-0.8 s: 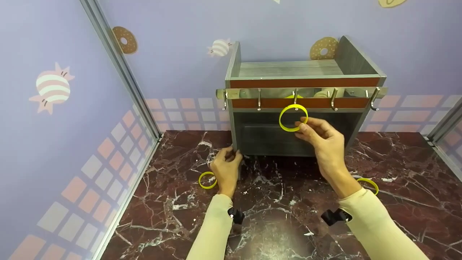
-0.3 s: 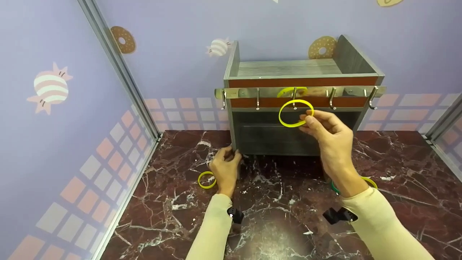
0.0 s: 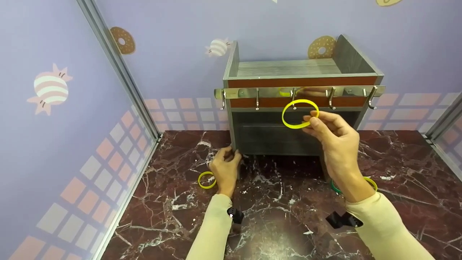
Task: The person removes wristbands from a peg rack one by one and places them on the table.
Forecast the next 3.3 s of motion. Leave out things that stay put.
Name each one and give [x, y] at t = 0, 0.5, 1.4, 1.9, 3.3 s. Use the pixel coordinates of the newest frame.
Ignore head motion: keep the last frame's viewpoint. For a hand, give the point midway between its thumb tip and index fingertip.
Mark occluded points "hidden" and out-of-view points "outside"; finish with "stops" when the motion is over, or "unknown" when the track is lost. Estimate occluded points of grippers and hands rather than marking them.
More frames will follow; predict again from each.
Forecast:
yellow wristband: [300, 114] [322, 126] [357, 149] [376, 157] [391, 180]
right hand: [309, 114] [331, 127] [366, 151] [384, 159] [396, 180]

